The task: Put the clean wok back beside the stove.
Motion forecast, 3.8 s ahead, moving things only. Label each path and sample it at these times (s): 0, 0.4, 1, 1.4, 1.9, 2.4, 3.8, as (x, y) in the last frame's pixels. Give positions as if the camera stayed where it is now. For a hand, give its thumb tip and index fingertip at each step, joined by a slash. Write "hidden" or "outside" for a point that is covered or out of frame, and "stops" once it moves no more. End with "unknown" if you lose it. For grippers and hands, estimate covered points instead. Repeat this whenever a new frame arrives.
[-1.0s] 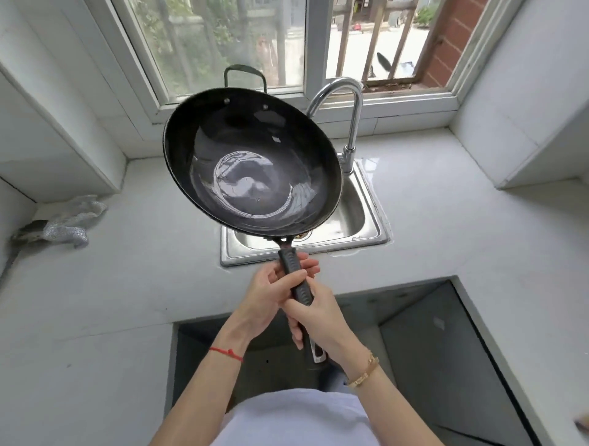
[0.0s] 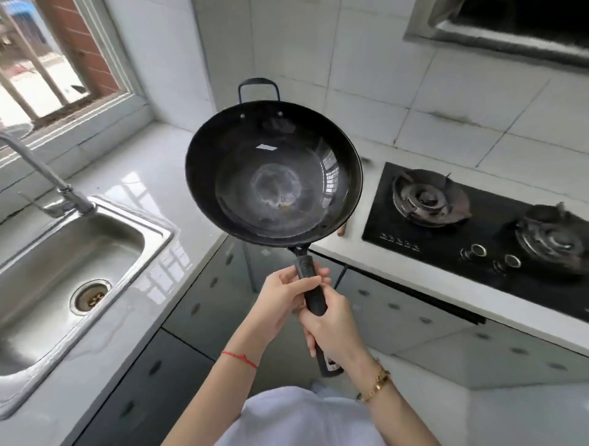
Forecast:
black wok with long handle: (274, 177) (423, 189) (575, 268) outside outside outside outside
left hand: (318, 282)/(320, 271) (443, 300)/(437, 292) (517, 371)/(525, 370) outside outside outside outside
right hand: (303, 308)/(298, 299) (414, 319)/(414, 297) (482, 376)/(491, 365) outside outside outside outside

